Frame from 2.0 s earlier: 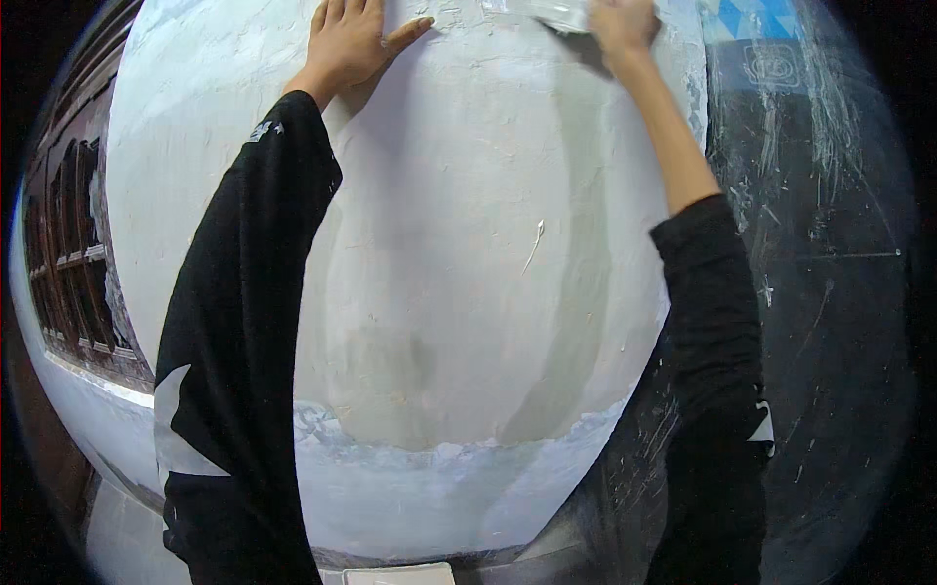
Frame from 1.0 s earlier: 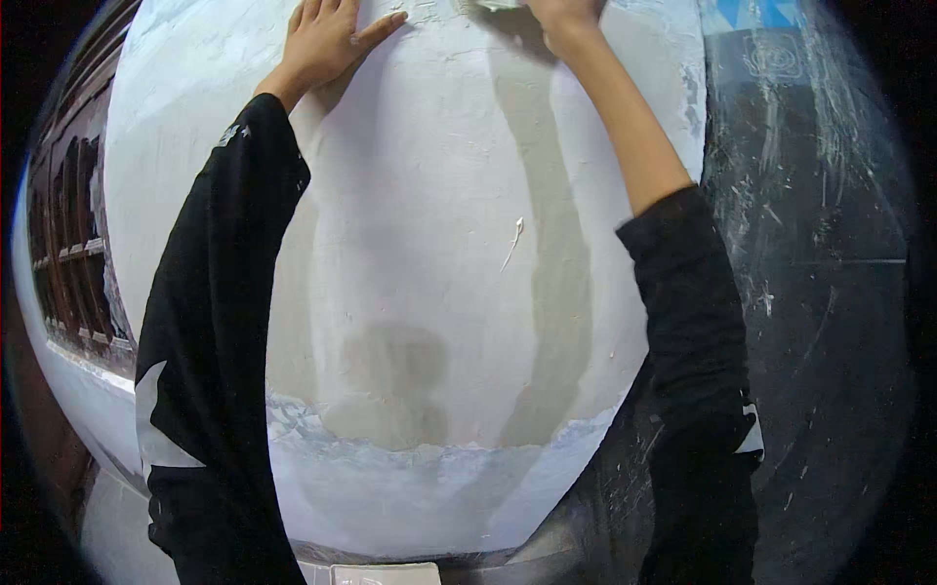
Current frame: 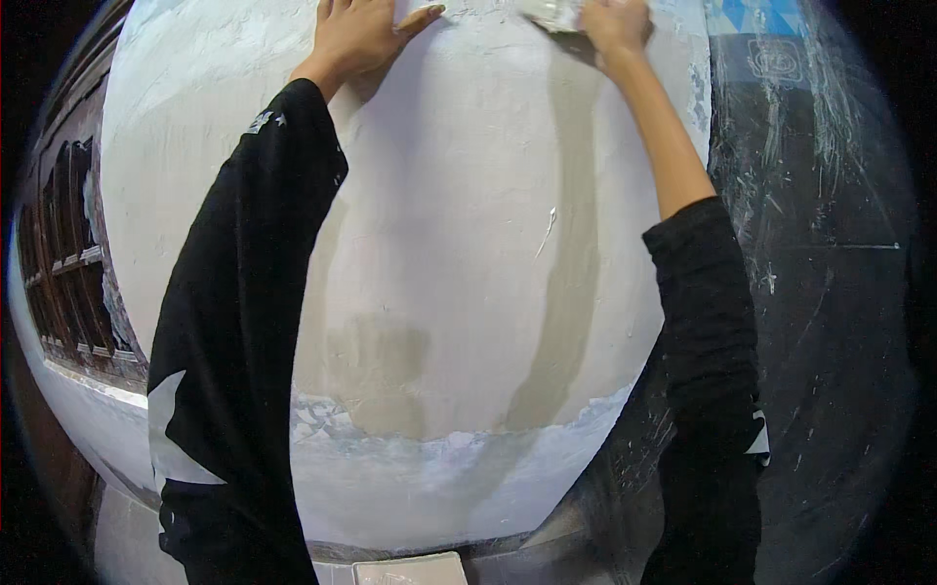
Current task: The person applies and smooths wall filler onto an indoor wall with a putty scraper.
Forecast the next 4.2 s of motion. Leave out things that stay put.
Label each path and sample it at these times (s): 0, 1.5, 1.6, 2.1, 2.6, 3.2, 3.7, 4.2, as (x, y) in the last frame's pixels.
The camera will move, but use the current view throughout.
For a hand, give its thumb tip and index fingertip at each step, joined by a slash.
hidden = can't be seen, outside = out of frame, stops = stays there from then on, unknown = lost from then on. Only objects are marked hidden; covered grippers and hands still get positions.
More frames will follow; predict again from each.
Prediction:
pink putty scraper coated in white filler: (559, 15) (664, 40) (622, 20) (595, 15) (659, 15) (670, 71) (486, 384) (449, 567)
right hand: outside (666, 32)/(675, 25) (633, 18)/(641, 9) (628, 15)/(640, 4) (670, 14)/(680, 8) (688, 78)/(702, 72) (506, 381)/(521, 349) (456, 569)/(468, 550)

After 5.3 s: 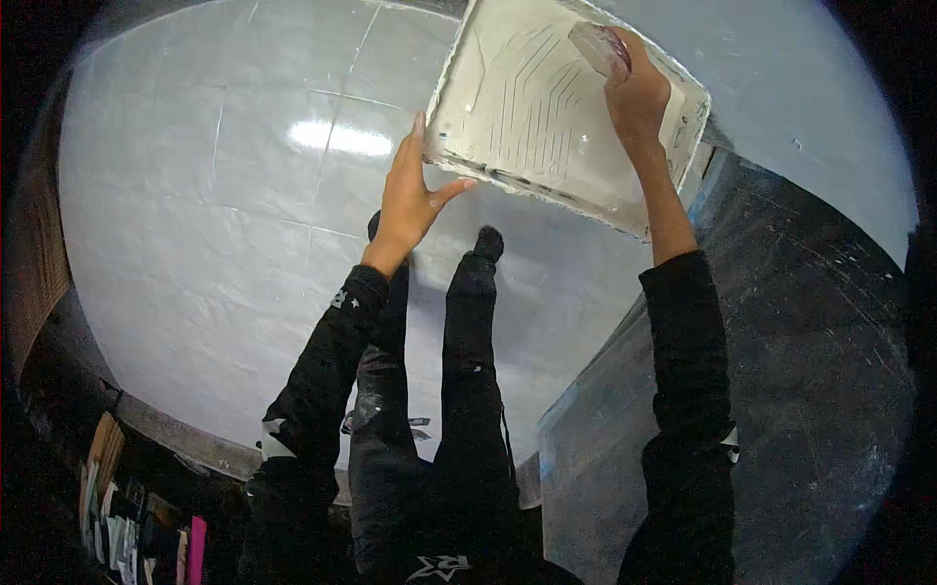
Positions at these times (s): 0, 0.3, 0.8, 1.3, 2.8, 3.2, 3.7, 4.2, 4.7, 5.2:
pink putty scraper coated in white filler: (600, 50) (553, 71) (517, 155) (520, 138) hidden hidden hidden hidden hidden hidden
right hand: (612, 55)/(613, 29) (580, 94)/(558, 68) (538, 159)/(520, 135) (532, 140)/(517, 111) unknown

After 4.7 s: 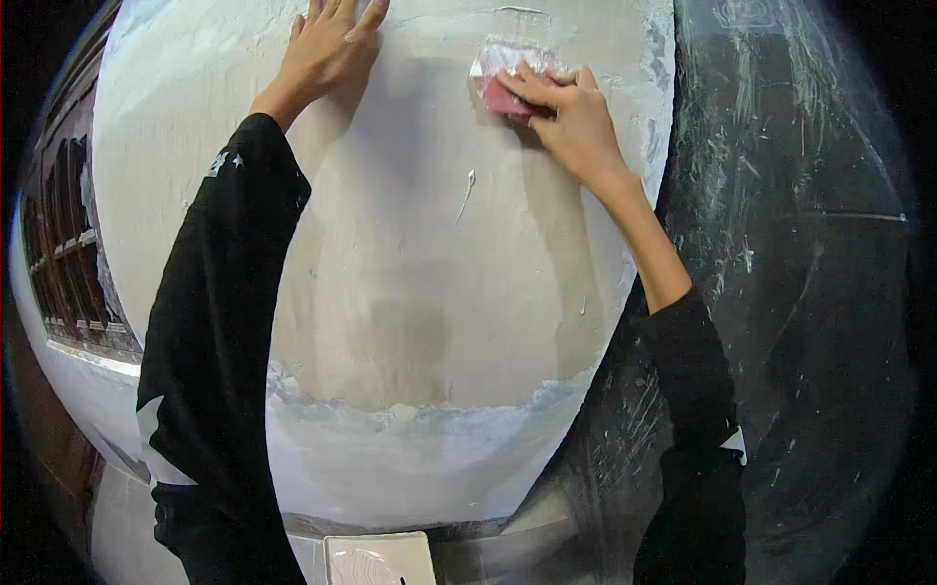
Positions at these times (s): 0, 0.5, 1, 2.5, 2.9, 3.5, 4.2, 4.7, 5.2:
pink putty scraper coated in white filler: (511, 79) (581, 21) (565, 19) (550, 32) (527, 26) (624, 40) (623, 34) (545, 20) (626, 43)
left hand: (365, 46)/(366, 5) (380, 34)/outside unknown
right hand: (531, 118)/(498, 77) (597, 20)/outside (607, 12)/outside (593, 28)/(589, 7) (576, 25)/(575, 1) (625, 36)/(643, 12) (624, 36)/(643, 15) (578, 9)/outside (630, 38)/(645, 21)

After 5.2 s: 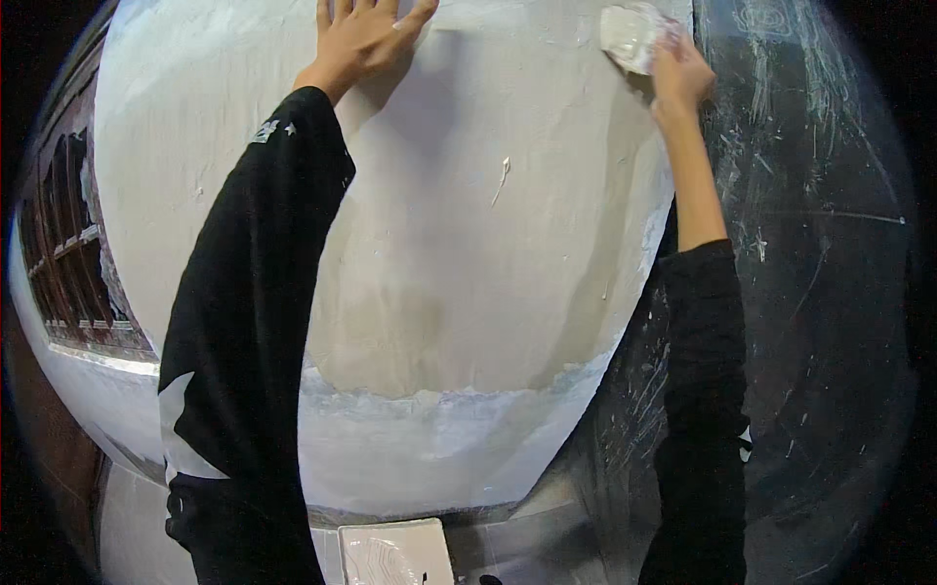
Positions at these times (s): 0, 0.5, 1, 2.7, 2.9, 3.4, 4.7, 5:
pink putty scraper coated in white filler: (640, 38) (638, 42) (497, 266) (435, 567) (432, 568) (424, 580) (376, 504) (419, 408)
left hand: (417, 7)/outside (404, 17)/outside (298, 291)/(273, 233) outside outside outside (311, 530)/(293, 505) (272, 444)/(254, 403)
right hand: (644, 34)/(658, 18) (649, 46)/(667, 32) (518, 267)/(540, 232) (440, 566)/(436, 553) (439, 569)/(433, 556) (429, 577)/(417, 568) (388, 505)/(387, 481) (438, 416)/(430, 382)

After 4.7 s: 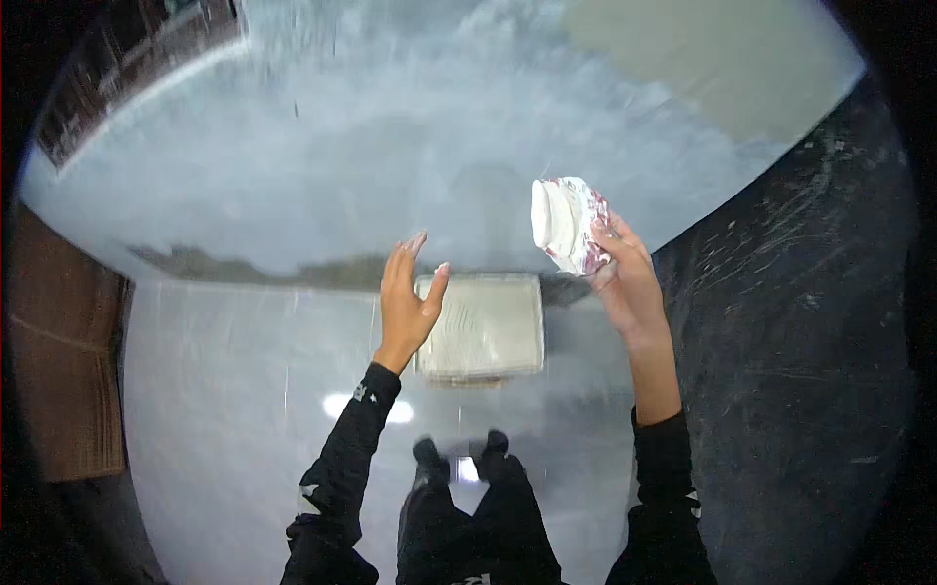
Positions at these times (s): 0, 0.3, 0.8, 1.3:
pink putty scraper coated in white filler: (571, 225) (714, 116) hidden hidden
left hand: (442, 269)/(422, 236) (532, 100)/(511, 49) unknown
right hand: (597, 225)/(585, 201) (744, 128)/(718, 101) unknown

